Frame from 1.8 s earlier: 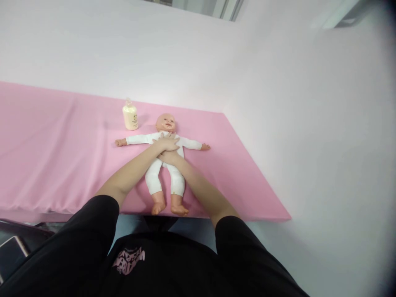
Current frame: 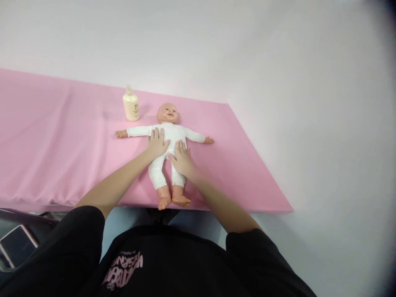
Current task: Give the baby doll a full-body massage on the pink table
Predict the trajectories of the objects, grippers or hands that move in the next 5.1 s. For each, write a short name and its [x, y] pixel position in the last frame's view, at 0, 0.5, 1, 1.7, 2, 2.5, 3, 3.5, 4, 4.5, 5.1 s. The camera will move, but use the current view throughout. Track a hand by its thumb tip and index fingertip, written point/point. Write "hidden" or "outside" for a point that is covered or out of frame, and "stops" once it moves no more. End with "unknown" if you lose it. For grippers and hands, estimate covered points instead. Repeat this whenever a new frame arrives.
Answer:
left hand: [168, 141]/[161, 129] [167, 142]/[165, 131] [168, 144]/[172, 137] [163, 137]/[166, 130] [164, 137]/[169, 131] [156, 133]/[159, 128] [144, 130]/[144, 126] [146, 131]/[146, 127] [146, 132]/[146, 127] [159, 133]/[162, 129] [182, 174]/[189, 161]
right hand: [169, 154]/[176, 142] [167, 142]/[168, 130] [167, 136]/[164, 129] [165, 142]/[170, 131] [162, 145]/[156, 138] [175, 133]/[176, 125] [192, 133]/[190, 130] [158, 147]/[152, 141] [152, 171]/[147, 161] [178, 133]/[176, 127] [178, 133]/[176, 127]

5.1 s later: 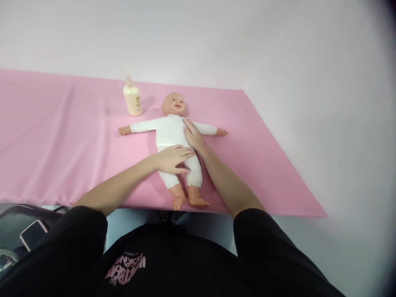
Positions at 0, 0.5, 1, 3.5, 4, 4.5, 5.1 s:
left hand: [190, 173]/[197, 158] [197, 178]/[203, 178] [162, 131]/[163, 123] unknown
right hand: [184, 127]/[182, 120] [183, 127]/[182, 119] [188, 126]/[187, 120] [196, 130]/[192, 115] [197, 128]/[198, 114] [207, 122]/[223, 110] [194, 128]/[190, 118]

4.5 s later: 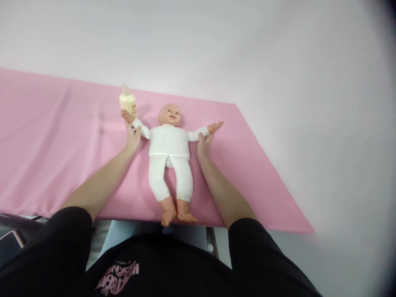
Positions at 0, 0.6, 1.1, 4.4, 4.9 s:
left hand: [141, 123]/[128, 113] [152, 137]/[159, 128] [144, 126]/[131, 115] unknown
right hand: [200, 132]/[216, 122] [188, 137]/[184, 128] [201, 132]/[214, 124] [191, 135]/[195, 123] [193, 134]/[205, 124]

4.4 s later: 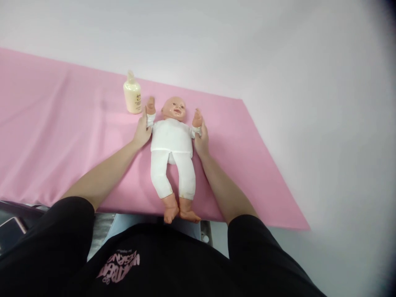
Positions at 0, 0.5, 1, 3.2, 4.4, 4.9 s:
right hand: [195, 130]/[200, 117] [197, 128]/[210, 118] [197, 128]/[205, 116] [195, 130]/[198, 118] [193, 131]/[193, 119] [195, 130]/[198, 120]

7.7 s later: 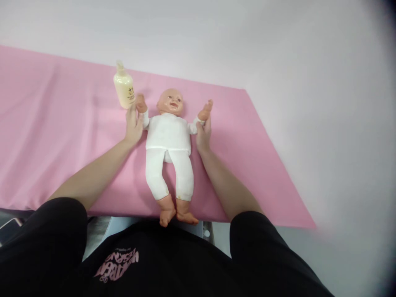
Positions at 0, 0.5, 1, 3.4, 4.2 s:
left hand: [141, 114]/[139, 101] [156, 123]/[157, 111] [157, 123]/[157, 112] [148, 118]/[147, 105] [127, 110]/[126, 106]
right hand: [197, 121]/[206, 106] [186, 127]/[185, 114] [185, 128]/[184, 115] [194, 123]/[196, 110] [209, 122]/[212, 113]

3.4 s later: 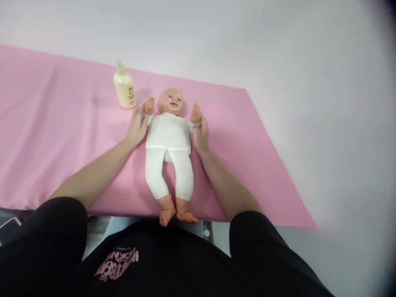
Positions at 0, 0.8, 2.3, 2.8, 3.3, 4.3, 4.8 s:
left hand: [148, 117]/[147, 105] [127, 109]/[126, 106] [126, 108]/[128, 104] [147, 115]/[142, 102] [156, 123]/[152, 108] [157, 125]/[156, 111] [137, 112]/[136, 103]
right hand: [194, 123]/[196, 109] [209, 122]/[212, 112] unknown

